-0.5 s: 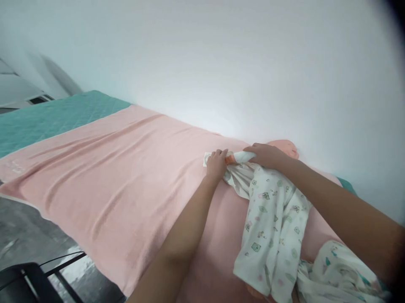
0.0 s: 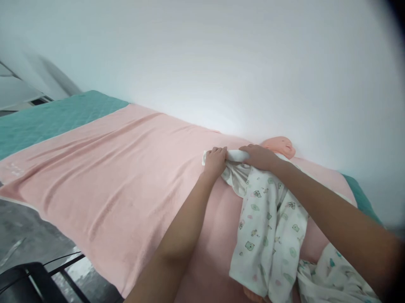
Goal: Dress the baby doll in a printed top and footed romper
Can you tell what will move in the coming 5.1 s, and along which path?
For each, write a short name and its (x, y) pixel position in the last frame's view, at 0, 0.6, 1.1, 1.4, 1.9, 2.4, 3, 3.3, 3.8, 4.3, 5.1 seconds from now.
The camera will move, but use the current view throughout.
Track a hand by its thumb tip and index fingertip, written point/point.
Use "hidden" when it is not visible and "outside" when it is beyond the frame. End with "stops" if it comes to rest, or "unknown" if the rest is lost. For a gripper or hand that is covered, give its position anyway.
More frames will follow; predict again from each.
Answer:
baby doll with white cloth body: (271, 175) (271, 173) (274, 172) (274, 172) (266, 170) (256, 167) (254, 161) (255, 163) (269, 172) stops
white baby top with green animal print: (235, 178) (235, 177) (240, 176) (304, 181) (303, 196) (302, 194) (297, 193) (300, 195) (312, 199) stops
left hand: (222, 158)/(227, 149) (228, 160)/(230, 147) (239, 157)/(235, 145) (279, 165)/(278, 159) (312, 179)/(306, 175) (306, 180)/(304, 176) (295, 166)/(298, 163) (294, 173)/(298, 168) (275, 156)/(273, 153) (272, 160)/(272, 161) (278, 184)/(281, 179)
right hand: (244, 161)/(239, 151) (245, 161)/(244, 152) (301, 187)/(304, 173) (309, 185)/(311, 172) (314, 184)/(315, 174) (324, 187)/(320, 177) (329, 186)/(326, 178) (341, 187)/(339, 181) (289, 181)/(292, 164) (274, 189)/(285, 164) (280, 192)/(278, 192)

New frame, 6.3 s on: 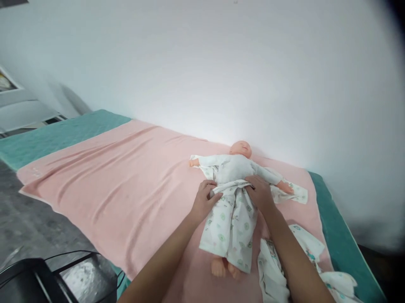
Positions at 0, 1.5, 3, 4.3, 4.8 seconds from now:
white baby pants with green animal print: (230, 222) (232, 211) (231, 215) (223, 240) outside
left hand: (220, 192)/(219, 194) (230, 176)/(228, 172) (226, 186)/(223, 180) (208, 243)/(211, 240) outside
right hand: (245, 183)/(243, 184) (251, 185)/(255, 187) (246, 201)/(251, 203) (225, 265)/(231, 250) outside

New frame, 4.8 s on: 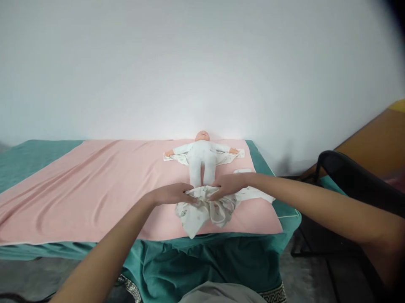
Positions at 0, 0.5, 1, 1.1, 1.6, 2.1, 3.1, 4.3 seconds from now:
baby doll with white cloth body: (202, 154) (202, 154) (202, 154) (202, 154) (202, 154) (202, 154) (198, 153) (148, 154)
white baby pants with green animal print: (204, 208) (185, 174) (147, 175) (142, 179) (165, 154) (176, 191) (177, 195) (177, 195)
white baby top with green animal print: (223, 157) (223, 157) (223, 157) (223, 157) (223, 157) (223, 157) (223, 157) (205, 160)
left hand: (198, 201)/(198, 200) (161, 153)/(158, 149) (79, 119)/(68, 145) (90, 107)/(98, 134) (159, 166)/(161, 165) (176, 167)/(170, 168) (186, 153)/(188, 154) unknown
right hand: (212, 201)/(216, 198) (165, 152)/(184, 148) (165, 129)/(190, 127) (119, 138)/(151, 131) (156, 118)/(163, 120) unknown

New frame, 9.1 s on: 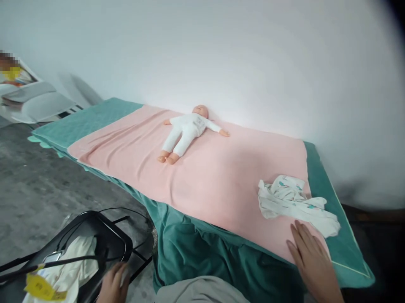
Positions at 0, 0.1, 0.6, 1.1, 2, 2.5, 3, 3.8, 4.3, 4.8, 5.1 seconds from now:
white baby top with teal print: (286, 203) (286, 203) (286, 203) (286, 203) (282, 201) (295, 188) (271, 151) (203, 172) (227, 177) (246, 160) (249, 170)
white footed romper with teal print: (320, 216) (320, 216) (320, 216) (320, 216) (320, 216) (324, 205) (289, 177) (294, 187) (305, 201) stops
left hand: (140, 271)/(136, 262) (154, 257)/(151, 250) (178, 203)/(177, 210) (183, 207)/(180, 211) (263, 202)/(268, 193) (268, 203)/(269, 202) (260, 162)/(248, 139) (198, 139)/(209, 134) (232, 143)/(244, 140) (229, 162)/(228, 155) (235, 144)/(224, 151)
right hand: (289, 245)/(292, 225) (303, 242)/(310, 229) (312, 224)/(319, 236) (326, 232)/(331, 238) (281, 196)/(278, 191) (308, 162)/(310, 166) (272, 108)/(267, 114) (270, 201)/(285, 207) (247, 165)/(247, 154) (276, 134)/(265, 138) (288, 138)/(280, 142)

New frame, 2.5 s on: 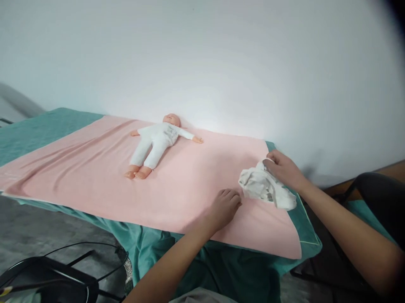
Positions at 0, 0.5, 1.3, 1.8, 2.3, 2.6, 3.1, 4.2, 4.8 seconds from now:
white baby top with teal print: (261, 184) (234, 156) (174, 184) (200, 185) (215, 166) (218, 176) (219, 170) (215, 176) (221, 166)
white footed romper with teal print: (282, 195) (249, 177) (261, 184) (271, 194) stops
left hand: (240, 203)/(241, 202) (225, 167)/(210, 148) (164, 153)/(175, 146) (199, 152)/(210, 148) (197, 171)/(196, 165) (198, 155)/(189, 162) (182, 160)/(180, 160) (209, 159)/(206, 151) (215, 148)/(212, 143)
right hand: (264, 161)/(267, 165) (224, 121)/(223, 125) (242, 200)/(255, 203) (214, 171)/(214, 161) (233, 141)/(226, 146) (243, 144)/(238, 147) (261, 157)/(256, 158) (224, 160)/(231, 156) (229, 150)/(236, 147)

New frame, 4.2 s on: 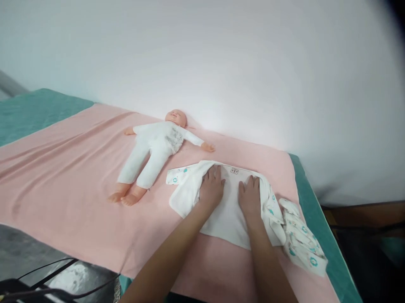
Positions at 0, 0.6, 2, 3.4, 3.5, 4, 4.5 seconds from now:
baby doll with white cloth body: (158, 141) (158, 141) (158, 141) (170, 144) (182, 140) (252, 181) (248, 180)
white baby top with teal print: (229, 200) (235, 182) (239, 182) (223, 182) (223, 182) (223, 182) (221, 185)
left hand: (224, 180)/(220, 167) (230, 162)/(226, 154) (226, 201)/(223, 188) (152, 141)/(163, 145) (165, 142)/(176, 148) unknown
right hand: (243, 183)/(251, 175) (247, 165)/(255, 161) (306, 184)/(305, 180) (184, 113)/(190, 122) unknown

